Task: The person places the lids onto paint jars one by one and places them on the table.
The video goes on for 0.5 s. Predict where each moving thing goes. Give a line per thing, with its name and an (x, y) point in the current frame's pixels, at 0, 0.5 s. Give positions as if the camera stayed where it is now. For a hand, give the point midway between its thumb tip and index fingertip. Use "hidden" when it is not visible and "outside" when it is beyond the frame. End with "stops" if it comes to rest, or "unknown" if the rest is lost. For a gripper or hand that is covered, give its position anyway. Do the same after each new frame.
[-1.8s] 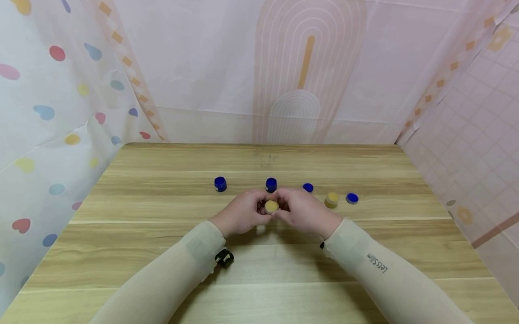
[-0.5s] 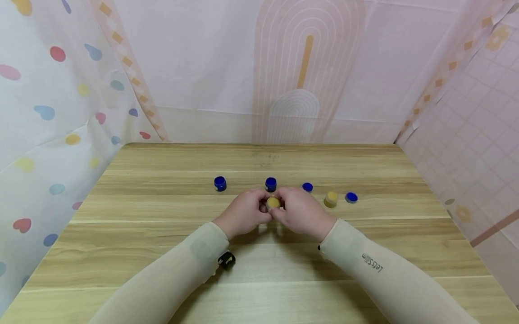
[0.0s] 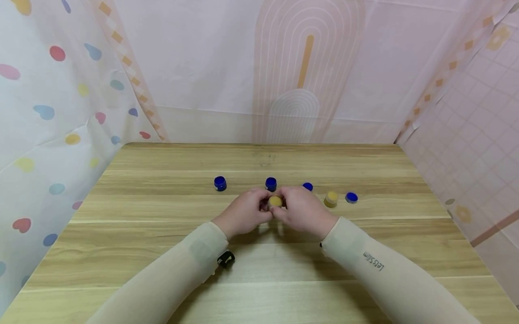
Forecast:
small yellow paint jar: (273, 206) (305, 187)
yellow jar lid: (275, 202) (308, 182)
left hand: (263, 207) (250, 196)
right hand: (262, 206) (291, 191)

